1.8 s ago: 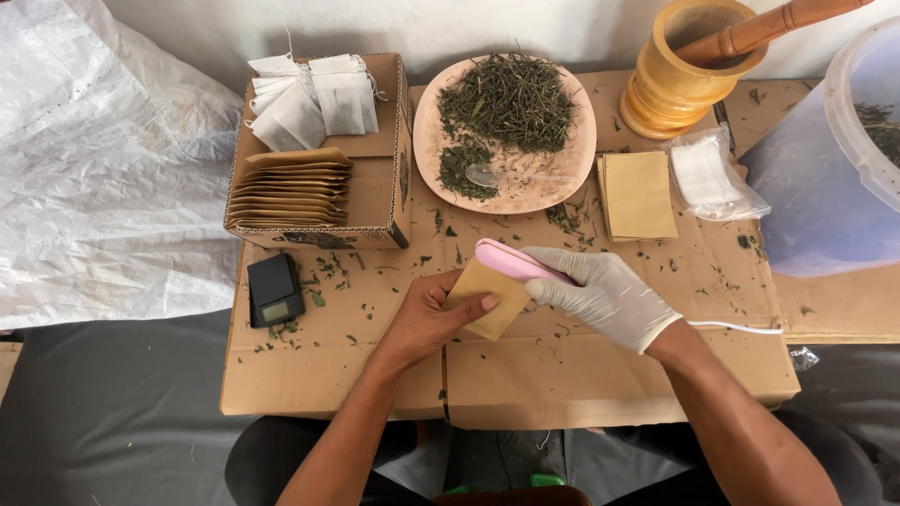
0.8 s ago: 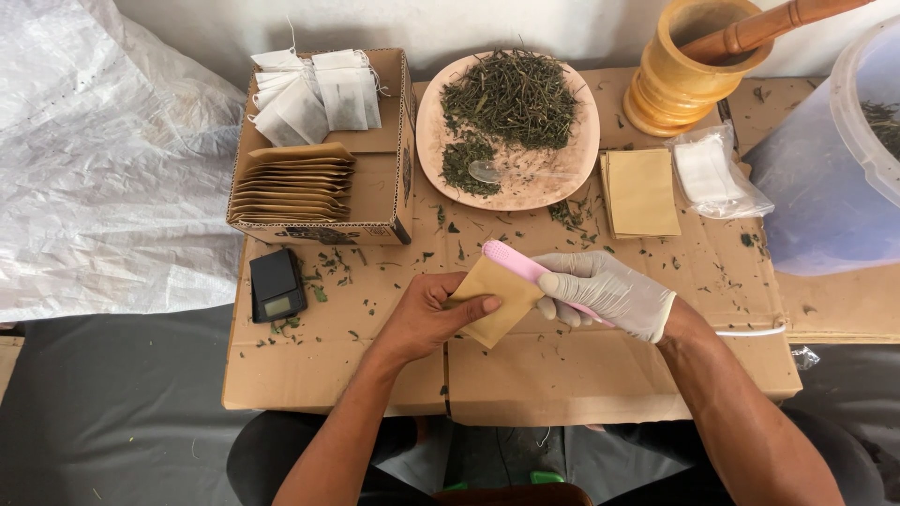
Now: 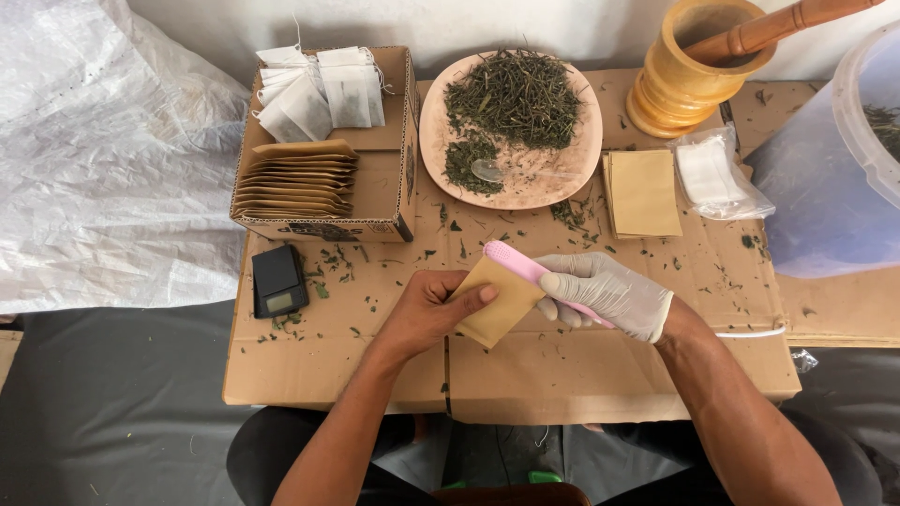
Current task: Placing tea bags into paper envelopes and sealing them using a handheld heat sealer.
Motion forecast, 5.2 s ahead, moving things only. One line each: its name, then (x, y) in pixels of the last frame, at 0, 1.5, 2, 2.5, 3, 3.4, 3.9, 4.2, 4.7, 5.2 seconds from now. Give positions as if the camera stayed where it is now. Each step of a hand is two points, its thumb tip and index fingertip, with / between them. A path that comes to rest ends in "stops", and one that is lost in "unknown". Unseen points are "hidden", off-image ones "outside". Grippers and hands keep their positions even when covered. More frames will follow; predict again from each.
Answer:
pink handheld heat sealer: (541, 277) (538, 279) (536, 280) (535, 279) (536, 277) (532, 271) (525, 267) (526, 267) (522, 274) (525, 276)
left hand: (491, 292)/(488, 307) (487, 289)/(480, 311) (486, 288)/(476, 313) (488, 287)/(476, 314) (488, 286)/(474, 314) (485, 283)/(475, 312) (483, 277)/(472, 310) (482, 277)/(471, 307) (480, 283)/(476, 308) (467, 268)/(471, 302)
right hand: (539, 280)/(515, 260) (537, 283)/(512, 265) (537, 284)/(513, 264) (537, 285)/(513, 266) (537, 286)/(516, 264) (526, 285)/(520, 252) (513, 287)/(521, 248) stops

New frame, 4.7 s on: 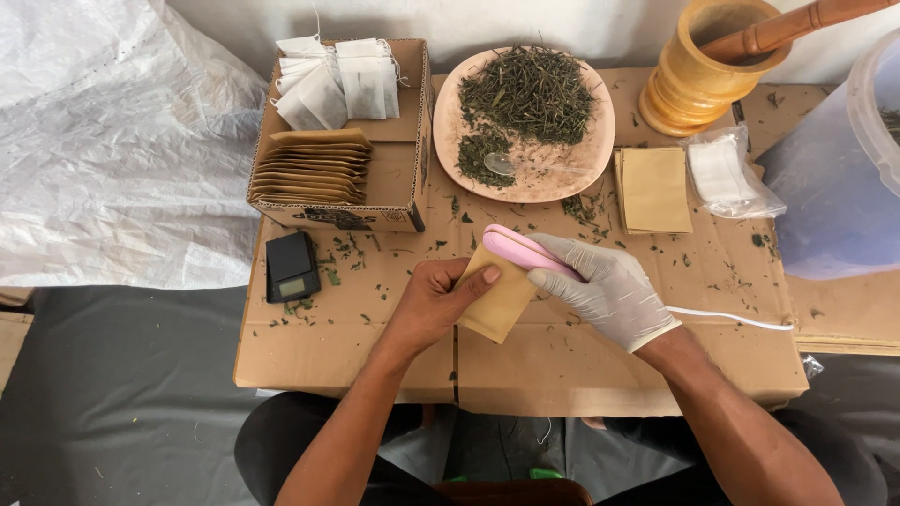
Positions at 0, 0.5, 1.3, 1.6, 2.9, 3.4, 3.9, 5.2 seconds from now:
pink handheld heat sealer: (540, 259) (543, 258) (570, 247) (553, 257) stops
brown paper envelope: (498, 291) (498, 289) (442, 246) (447, 246) (499, 231) (532, 284) (468, 224) (326, 125)
left hand: (492, 273)/(487, 298) (480, 258)/(483, 292) (409, 230)/(424, 230) (413, 233)/(426, 230) (470, 239)/(477, 222) (518, 280)/(523, 260) (421, 199)/(466, 191) (288, 116)/(308, 107)
right hand: (531, 277)/(534, 238) (527, 275)/(532, 236) (553, 267)/(561, 218) (542, 278)/(549, 232) (553, 237)/(556, 233) (558, 259)/(553, 253) (561, 252)/(560, 220) (597, 225)/(588, 200)

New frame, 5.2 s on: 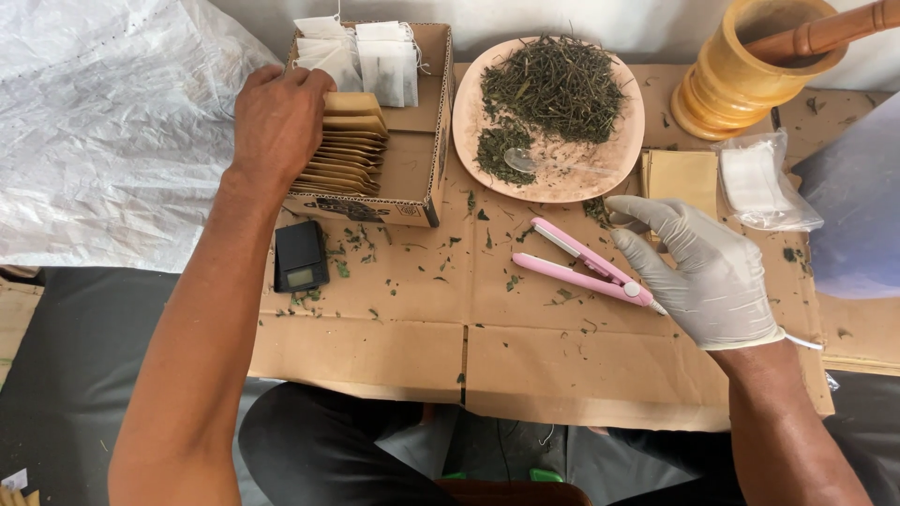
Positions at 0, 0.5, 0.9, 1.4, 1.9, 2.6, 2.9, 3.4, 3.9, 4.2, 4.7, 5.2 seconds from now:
pink handheld heat sealer: (581, 266) (581, 266) (581, 266) (581, 266) (581, 266) (581, 266) (581, 266) (581, 266) (581, 266) (581, 266) (575, 268) (659, 277)
white filled tea bag: (332, 72) (332, 72) (332, 72) (336, 81) (339, 76) (342, 15) (398, 9) (572, 315) (548, 318) (507, 293) (485, 276) (486, 272)
left hand: (303, 100)/(324, 91) (312, 105)/(327, 101) (308, 93)/(324, 69) (315, 73)/(301, 73) (308, 71)/(308, 66) (292, 18)/(309, 22) outside/(357, 16) (541, 274)/(562, 268) (537, 300)/(547, 281) (499, 275)/(509, 243) (478, 260)/(476, 215) (473, 267)/(452, 204)
right hand: (624, 232)/(616, 205) (619, 234)/(613, 206) (611, 239)/(606, 208) (611, 241)/(605, 211) (614, 238)/(608, 209) (620, 239)/(615, 209) (640, 231)/(629, 198) (563, 273)/(563, 262) (559, 275)/(562, 265) (593, 269)/(613, 233) (567, 289)/(578, 247) (652, 300)/(644, 251)

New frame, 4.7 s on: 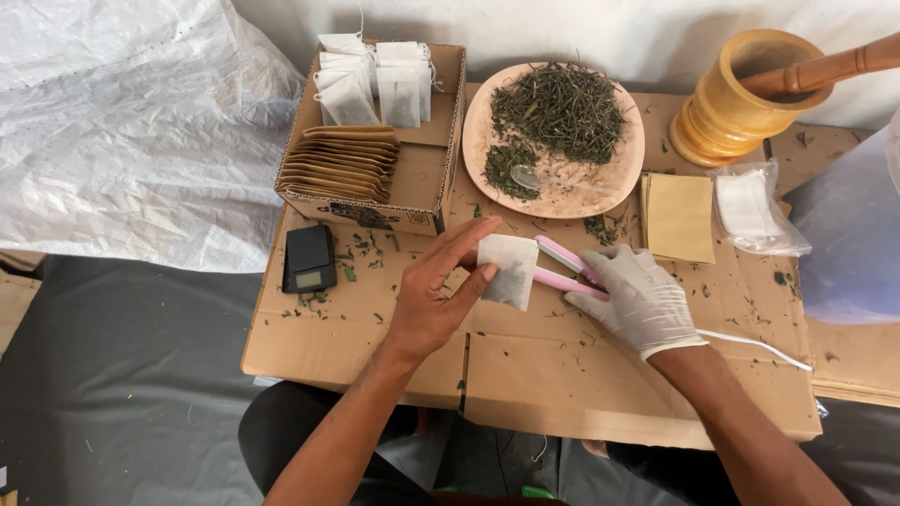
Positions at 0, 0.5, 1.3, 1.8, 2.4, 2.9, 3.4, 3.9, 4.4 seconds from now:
pink handheld heat sealer: (582, 277) (665, 283) (599, 279) (625, 279) (625, 279) (625, 279) (625, 279) (625, 279) (633, 263)
white filled tea bag: (506, 271) (504, 273) (469, 246) (523, 261) (577, 277) (587, 314) (569, 333) (534, 296) (514, 276)
left hand: (490, 265)/(491, 221) (486, 270)/(469, 210) (454, 249)/(379, 192) (510, 264)/(487, 245) (526, 292)/(507, 239) (566, 358)/(575, 350) (561, 334)/(575, 286) (524, 303)/(525, 232) (508, 283)/(507, 218)
right hand: (570, 301)/(582, 261) (654, 310)/(647, 264) (578, 307)/(590, 257) (576, 282)/(574, 234) (601, 275)/(587, 259) (606, 296)/(586, 244) (588, 317)/(566, 241) (594, 306)/(618, 232) (606, 285)/(623, 246)

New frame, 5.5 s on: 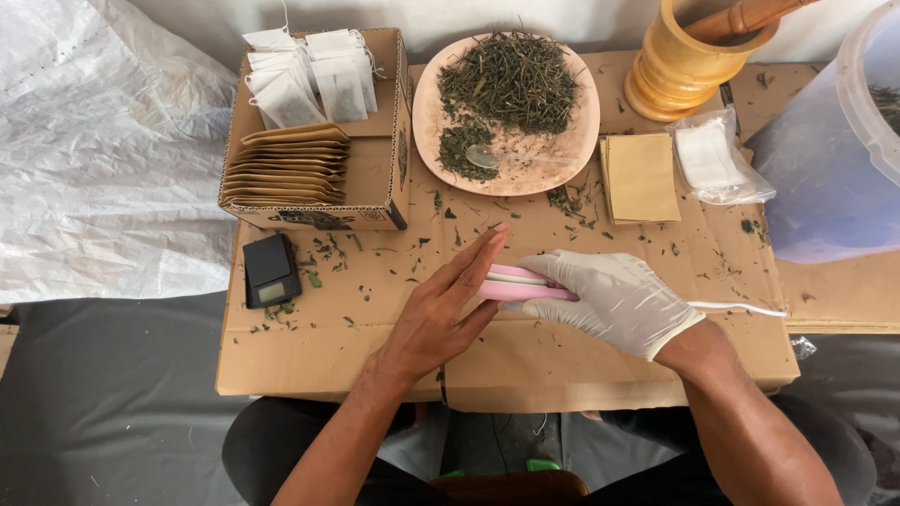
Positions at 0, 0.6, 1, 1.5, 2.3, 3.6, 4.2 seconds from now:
pink handheld heat sealer: (539, 287) (536, 287) (525, 294) (529, 290) (532, 272) stops
white filled tea bag: (509, 299) (509, 302) (511, 307) (507, 302) (494, 283) stops
left hand: (508, 295)/(511, 235) (507, 296)/(511, 234) (507, 312)/(502, 237) (502, 308)/(466, 213) (495, 282)/(496, 267) stops
right hand: (523, 312)/(522, 269) (522, 307)/(520, 269) (526, 308)/(518, 270) (527, 299)/(514, 262) (512, 278)/(511, 244) stops

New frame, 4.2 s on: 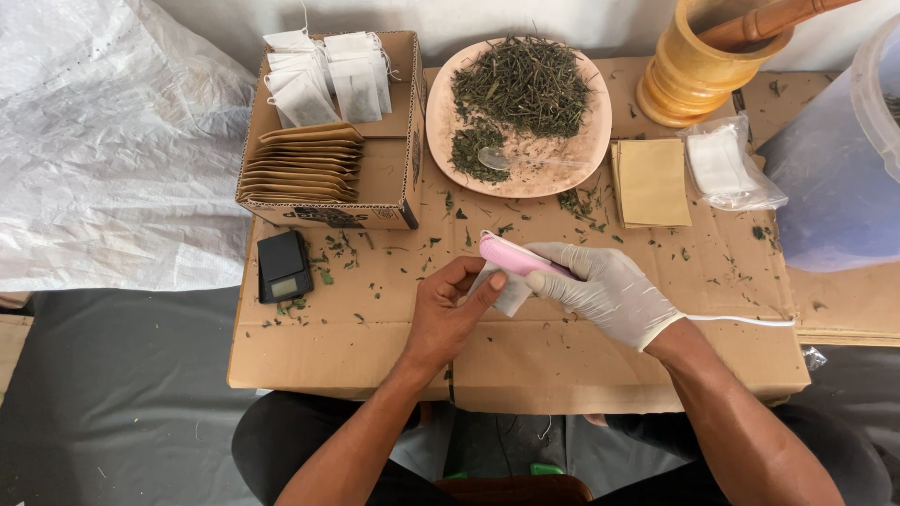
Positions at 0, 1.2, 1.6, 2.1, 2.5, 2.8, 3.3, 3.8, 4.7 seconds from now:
pink handheld heat sealer: (539, 266) (539, 270) (542, 263) (544, 260) (543, 260) (543, 259) (543, 257) (544, 248) (557, 229)
white filled tea bag: (502, 285) (501, 290) (504, 280) (508, 275) (507, 277) (507, 277) (506, 277) (507, 265) (522, 235)
left hand: (508, 279)/(506, 272) (510, 281)/(508, 274) (515, 287)/(508, 270) (510, 283)/(505, 267) (504, 278)/(507, 267) (503, 277)/(507, 268) (501, 278)/(507, 274) (507, 279)/(509, 259) (528, 249)/(531, 219)
right hand: (520, 277)/(521, 244) (518, 286)/(523, 253) (528, 269)/(522, 246) (537, 268)/(525, 252) (537, 268)/(525, 249) (528, 269)/(522, 248) (526, 267)/(529, 237) (529, 263)/(536, 230) (545, 243)/(553, 206)

